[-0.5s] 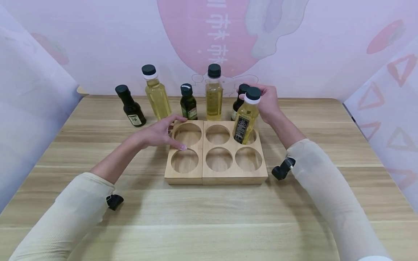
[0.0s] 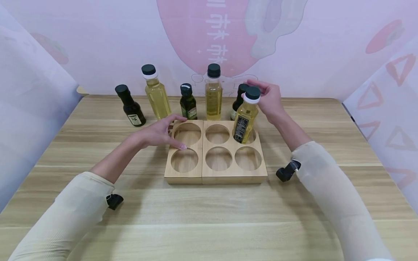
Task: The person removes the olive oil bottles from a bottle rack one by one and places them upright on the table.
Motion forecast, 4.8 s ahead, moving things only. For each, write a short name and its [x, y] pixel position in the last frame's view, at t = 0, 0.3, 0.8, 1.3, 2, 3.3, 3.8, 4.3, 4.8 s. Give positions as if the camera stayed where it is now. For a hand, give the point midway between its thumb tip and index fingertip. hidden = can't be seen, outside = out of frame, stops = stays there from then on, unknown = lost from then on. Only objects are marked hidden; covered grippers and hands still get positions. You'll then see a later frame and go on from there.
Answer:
right hand: [238, 88] [248, 85] [252, 85] [253, 86] [243, 94] [239, 97] [239, 96] [240, 96] [244, 90]

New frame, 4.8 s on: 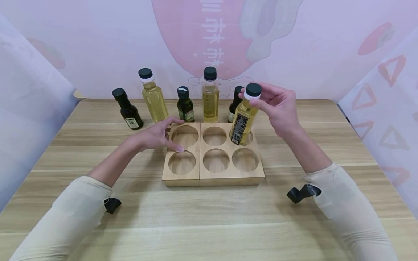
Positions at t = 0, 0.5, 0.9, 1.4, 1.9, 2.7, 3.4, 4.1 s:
clear olive oil bottle with black label: [245, 117] [250, 112] [255, 107] [264, 103] [270, 97] [271, 96] [265, 99] hidden
right hand: [240, 93] [248, 84] [255, 78] [264, 72] [271, 68] [271, 70] [264, 74] unknown

